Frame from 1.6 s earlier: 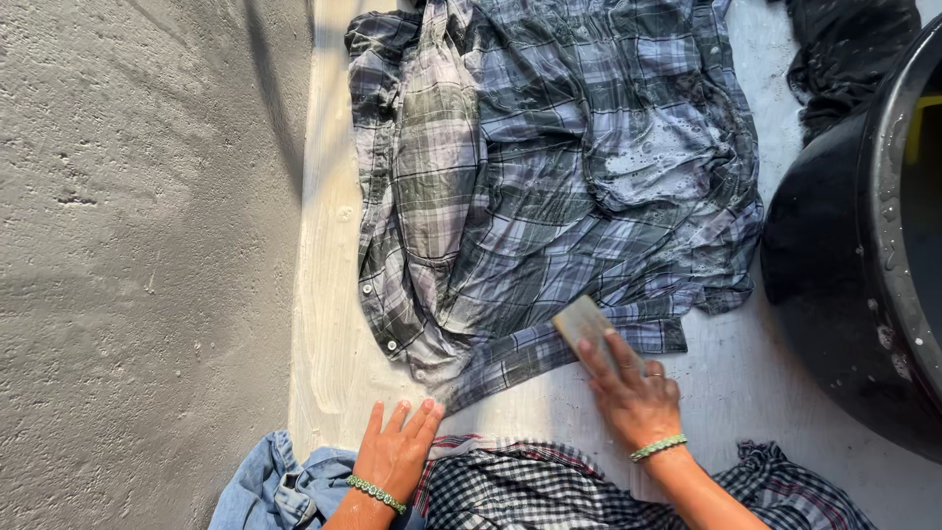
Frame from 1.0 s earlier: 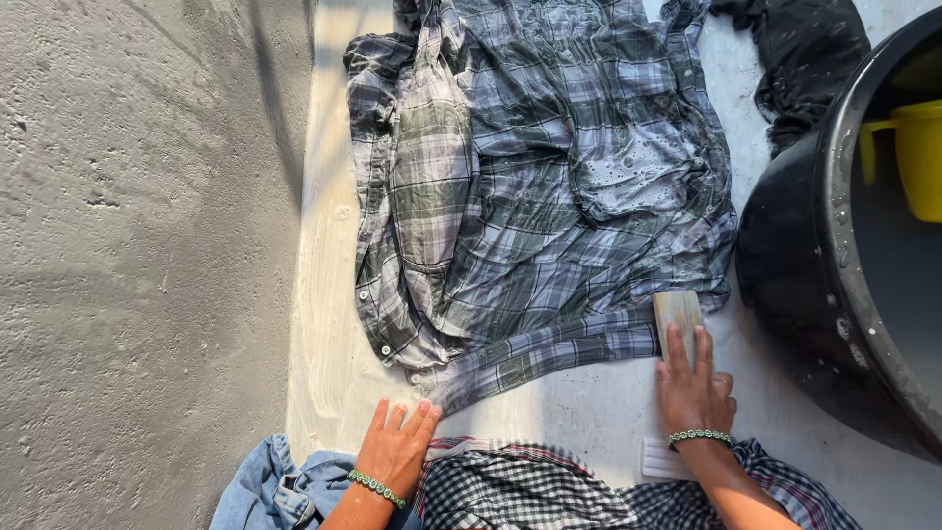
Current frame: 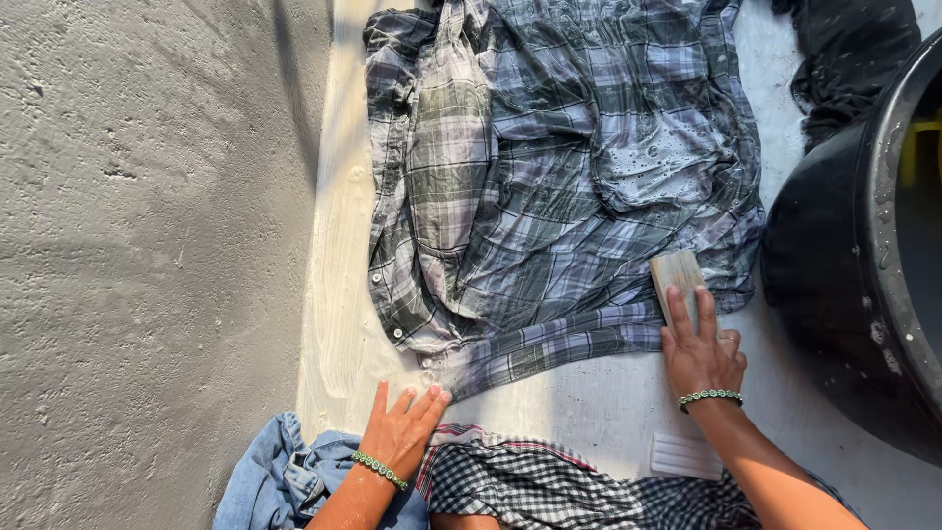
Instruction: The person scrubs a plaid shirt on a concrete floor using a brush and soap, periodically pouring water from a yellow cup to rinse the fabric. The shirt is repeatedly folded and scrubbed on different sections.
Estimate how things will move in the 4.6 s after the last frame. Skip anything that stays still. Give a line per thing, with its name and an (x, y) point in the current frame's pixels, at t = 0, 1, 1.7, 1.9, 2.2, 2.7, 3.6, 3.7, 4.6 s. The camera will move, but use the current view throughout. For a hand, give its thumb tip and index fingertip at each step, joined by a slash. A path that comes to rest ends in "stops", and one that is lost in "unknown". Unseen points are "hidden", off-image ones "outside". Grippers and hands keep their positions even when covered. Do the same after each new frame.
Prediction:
gray plaid shirt: (559, 177) (566, 179) (553, 169) (562, 169) (563, 167) (568, 168) (566, 177) (565, 203) (573, 220)
wooden scrub brush: (683, 294) (695, 216) (493, 326) (525, 266) (522, 254) (543, 200) (681, 230) (683, 274) (477, 277)
left hand: (424, 420)/(442, 389) (419, 431)/(439, 402) (418, 427)/(437, 396) (417, 427)/(435, 395) (419, 426)/(439, 394) (424, 417)/(439, 387) (472, 397)/(466, 401) (467, 395)/(463, 400) (424, 483)/(456, 438)
right hand: (658, 324)/(670, 283) (667, 240)/(679, 197) (505, 364)/(486, 323) (549, 303)/(520, 274) (526, 296)/(520, 246) (536, 244)/(540, 192) (657, 271)/(672, 230) (658, 313)/(674, 270) (493, 323)/(469, 286)

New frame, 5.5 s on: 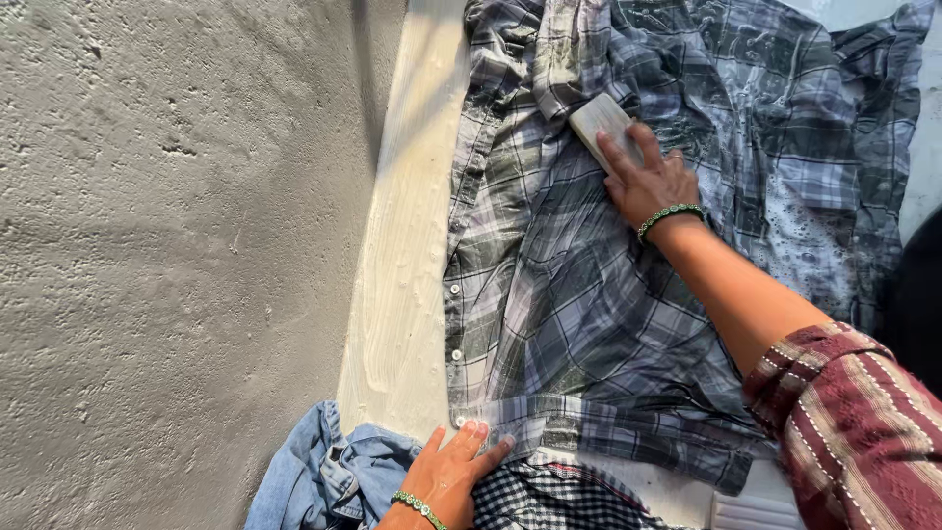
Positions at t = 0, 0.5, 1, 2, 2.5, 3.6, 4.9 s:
gray plaid shirt: (677, 221) (677, 217) (680, 220) (667, 216) (663, 227) (676, 248) (682, 210)
wooden scrub brush: (614, 143) (609, 153) (627, 141) (750, 135) (649, 135) (535, 169) (642, 144)
left hand: (464, 489)/(507, 434) (465, 480)/(516, 435) (463, 480)/(510, 437) (462, 472)/(502, 430) (474, 504)/(499, 438) (444, 470)/(471, 418) (468, 434)/(470, 424)
right hand: (609, 179)/(599, 133) (607, 187)/(599, 143) (619, 183)/(612, 135) (698, 175)/(706, 126) (628, 183)/(620, 141) (532, 218)/(518, 176) (631, 191)/(628, 148)

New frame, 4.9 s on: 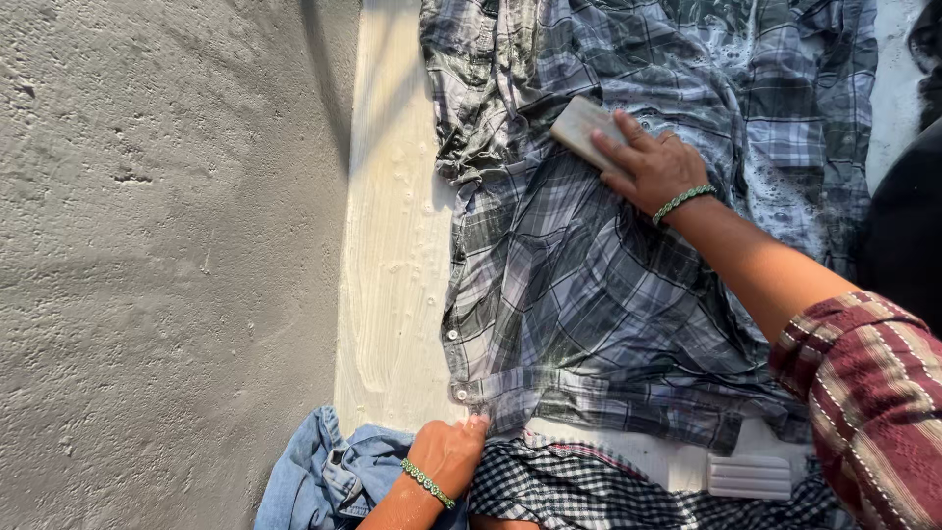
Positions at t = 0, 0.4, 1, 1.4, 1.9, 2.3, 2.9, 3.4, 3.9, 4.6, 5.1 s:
gray plaid shirt: (655, 199) (656, 194) (647, 201) (637, 207) (643, 200) (630, 212) (620, 199) (635, 216) (626, 257) (644, 254) (647, 225)
wooden scrub brush: (599, 141) (511, 341) (614, 149) (493, 396) (500, 396) (774, 259) (725, 259) (725, 259) (732, 322) (642, 173) (743, 226)
left hand: (477, 442)/(479, 432) (474, 432)/(480, 413) (479, 450)/(482, 426) (479, 446)/(478, 445) (489, 436)/(482, 441) (518, 428)/(513, 429) (500, 421)/(494, 419) (519, 455)/(510, 454) (467, 330)/(480, 310) (532, 500)/(542, 468) (500, 162)/(490, 149)
right hand: (605, 187)/(597, 146) (536, 368)/(499, 362) (613, 226)/(602, 191) (528, 409)/(496, 388) (532, 414)/(505, 386) (741, 290)/(764, 242) (513, 118)/(530, 110) (803, 361)/(818, 356) (728, 344)/(747, 288) (631, 230)/(663, 172) (692, 271)/(741, 234)

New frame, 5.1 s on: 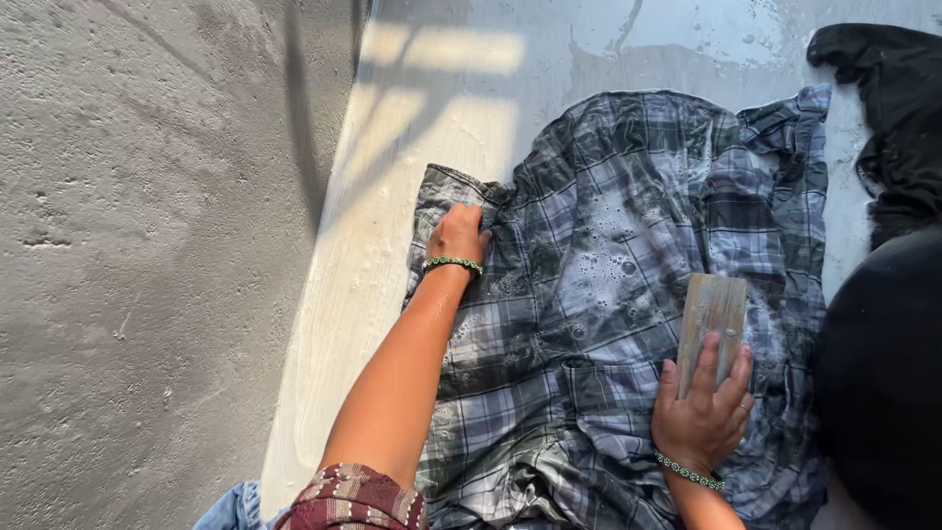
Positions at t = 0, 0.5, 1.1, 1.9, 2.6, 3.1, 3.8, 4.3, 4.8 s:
gray plaid shirt: (626, 317) (600, 333) (615, 342) (609, 342) (619, 352) (627, 346) (596, 385) (606, 391) (603, 400)
wooden scrub brush: (711, 339) (690, 337) (650, 280) (416, 472) (598, 237) (431, 350) (739, 337) (555, 203) (580, 192)
left hand: (487, 239)/(479, 226) (420, 400)/(434, 344) outside/(428, 491) outside/(402, 524) outside/(390, 522) outside/(400, 524) outside/(405, 497) outside outside
right hand: (666, 371)/(713, 341) (650, 363)/(688, 322) (622, 315)/(640, 265) (457, 497)/(416, 482) (616, 290)/(603, 252) (464, 381)/(427, 374) (703, 360)/(737, 314) (552, 238)/(543, 200) (584, 222)/(582, 182)

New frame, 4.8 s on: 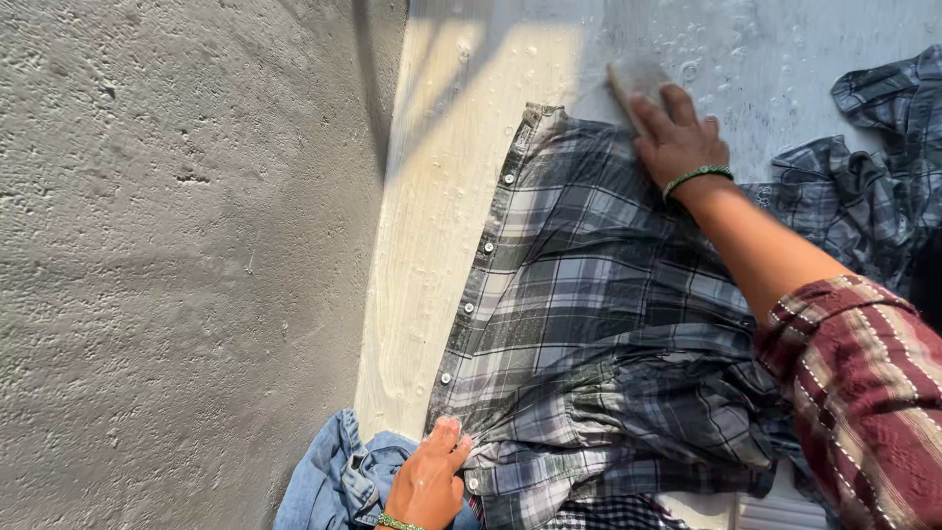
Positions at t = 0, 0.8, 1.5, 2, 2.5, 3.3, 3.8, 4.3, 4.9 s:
gray plaid shirt: (662, 317) (670, 301) (659, 314) (621, 294) (683, 369) stops
wooden scrub brush: (648, 107) (488, 380) (533, 218) (683, 316) (679, 337) stops
left hand: (451, 478)/(467, 442) (464, 476)/(476, 448) (460, 475)/(473, 442) (439, 451)/(462, 412) outside/(517, 395) outside/(542, 424) (600, 524)/(574, 405) (638, 348)/(605, 316) (572, 185)/(557, 183)
right hand: (645, 143)/(643, 101) (514, 399)/(474, 377) (559, 262)/(534, 233) (695, 450)/(659, 380) outside outside outside outside outside

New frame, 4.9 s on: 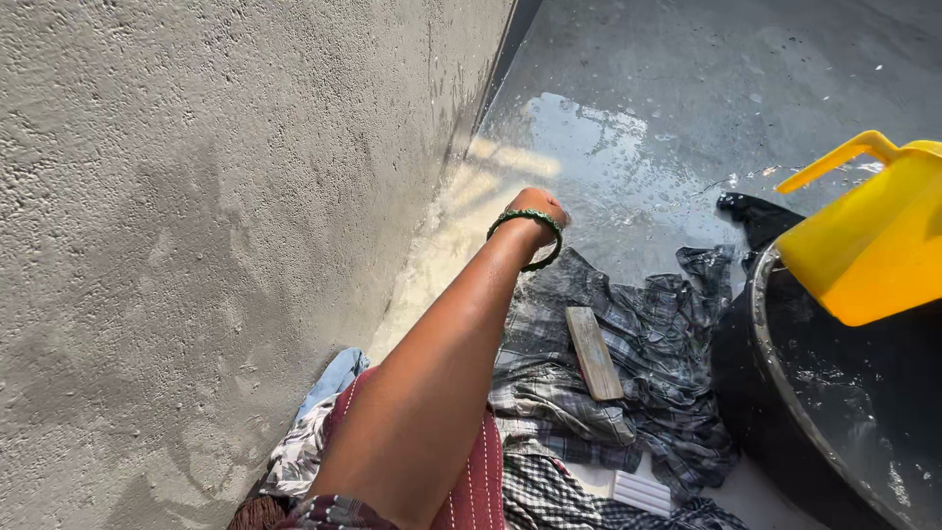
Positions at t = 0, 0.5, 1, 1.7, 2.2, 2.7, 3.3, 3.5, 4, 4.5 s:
gray plaid shirt: (603, 361) (603, 361) (603, 361) (563, 312) (565, 319) (562, 317) (559, 319) (564, 321) (568, 328) (578, 335)
yellow plastic cup: (871, 243) (857, 414) (857, 414) hidden hidden hidden hidden hidden hidden hidden
white ridged soap bar: (642, 493) (642, 493) (631, 494) (467, 337) (501, 323) (480, 316) (446, 377) (536, 254) (537, 260) (562, 277)
left hand: (560, 221)/(553, 222) (579, 215)/(578, 210) (450, 329)/(445, 312) (417, 452)/(439, 422) (422, 442)/(441, 413) (421, 445)/(438, 419) (421, 444)/(433, 423) (421, 444)/(437, 418) (418, 451)/(437, 425) (412, 462)/(431, 432)
right hand: (843, 220)/(852, 214) (687, 389)/(682, 379) (644, 506)/(627, 463) (467, 346)/(450, 327) (496, 348)/(489, 326) (477, 330)/(467, 312) (454, 379)/(435, 372) (530, 270)/(524, 258) (537, 278)/(529, 263) (557, 289)/(550, 273)

